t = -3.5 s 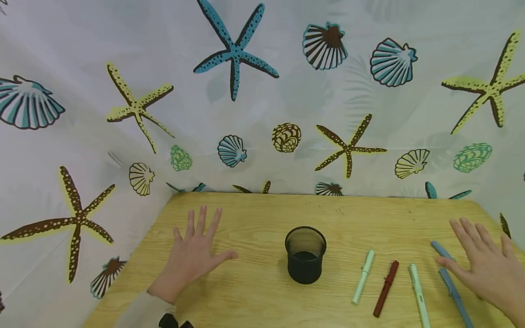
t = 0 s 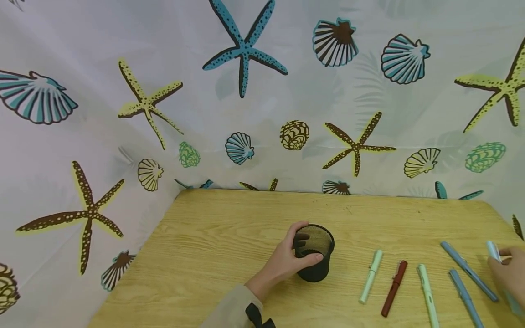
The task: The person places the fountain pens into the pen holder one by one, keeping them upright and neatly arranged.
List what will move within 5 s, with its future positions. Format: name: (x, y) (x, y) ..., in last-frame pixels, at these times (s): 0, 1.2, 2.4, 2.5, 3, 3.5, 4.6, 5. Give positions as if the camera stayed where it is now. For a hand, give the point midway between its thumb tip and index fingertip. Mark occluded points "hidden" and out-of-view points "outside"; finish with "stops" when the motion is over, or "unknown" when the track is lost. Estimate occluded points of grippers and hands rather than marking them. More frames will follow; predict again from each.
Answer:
light blue fountain pen: (504, 275) (458, 251) (412, 238) (406, 237) (387, 230) (372, 218) (337, 229) (331, 238)
right hand: (462, 246) (426, 223) (388, 215) (384, 215) (367, 211) (354, 201) (321, 211) (313, 217)

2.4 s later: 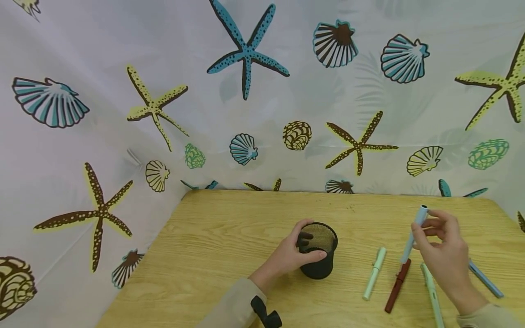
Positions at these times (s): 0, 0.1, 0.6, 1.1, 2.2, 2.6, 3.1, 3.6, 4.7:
light blue fountain pen: (414, 234) (408, 233) (389, 227) (374, 215) (339, 226) (334, 235) (317, 243) stops
right hand: (391, 213) (387, 212) (369, 208) (355, 199) (324, 209) (316, 215) (317, 219) (329, 219) (358, 221)

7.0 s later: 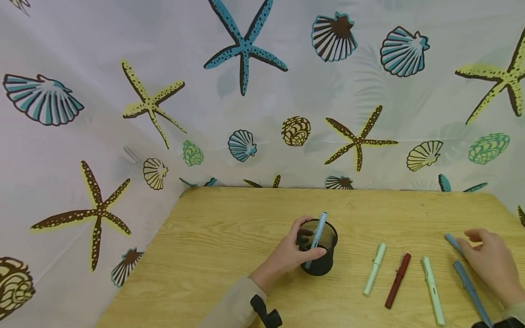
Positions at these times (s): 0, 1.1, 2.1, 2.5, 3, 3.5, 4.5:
dark blue fountain pen: (470, 260) (469, 256) (469, 248) (468, 241) (463, 235) (450, 230) (421, 220)
right hand: (427, 229) (429, 242) (430, 232) (428, 226) (422, 218) (411, 210) (389, 204)

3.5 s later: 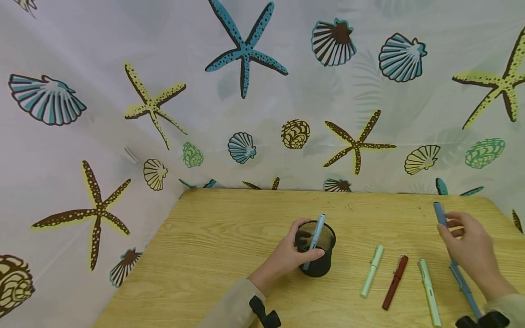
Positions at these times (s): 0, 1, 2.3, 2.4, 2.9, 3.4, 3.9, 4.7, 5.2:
dark blue fountain pen: (446, 233) (416, 223) (370, 216) (367, 215) (350, 211) (338, 216) (335, 226) (325, 236) (325, 236)
right hand: (409, 213) (386, 207) (347, 203) (344, 202) (330, 199) (321, 204) (317, 211) (313, 219) (320, 220)

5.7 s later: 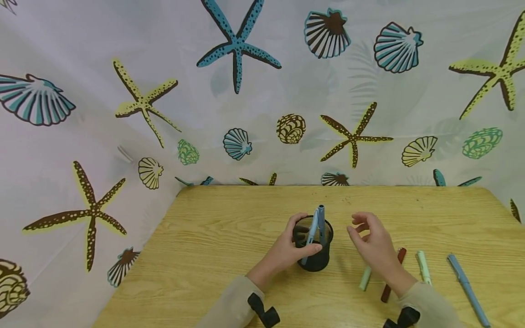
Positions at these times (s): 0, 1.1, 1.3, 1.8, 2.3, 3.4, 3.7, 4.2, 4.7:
dark blue fountain pen: (468, 290) (468, 290) (468, 290) (468, 290) hidden (469, 285) (469, 287) (469, 283) (467, 277)
right hand: (327, 216) (358, 218) (362, 220) (373, 225) (384, 233) (420, 251) (425, 258) (427, 262) (425, 251)

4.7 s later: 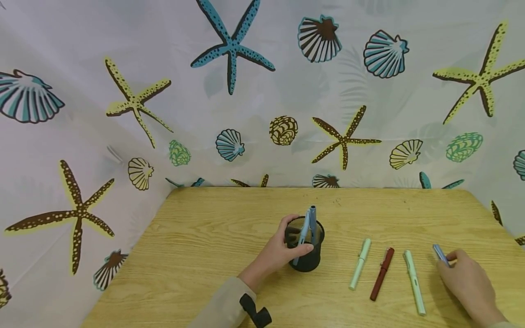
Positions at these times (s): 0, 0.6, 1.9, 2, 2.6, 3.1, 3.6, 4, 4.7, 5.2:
dark blue fountain pen: (451, 273) (443, 268) (412, 246) (410, 244) (391, 232) (371, 222) (357, 212) (344, 206) (329, 214) (325, 224)
right hand: (412, 250) (406, 240) (384, 220) (382, 219) (368, 211) (348, 204) (336, 196) (324, 192) (311, 199) (307, 208)

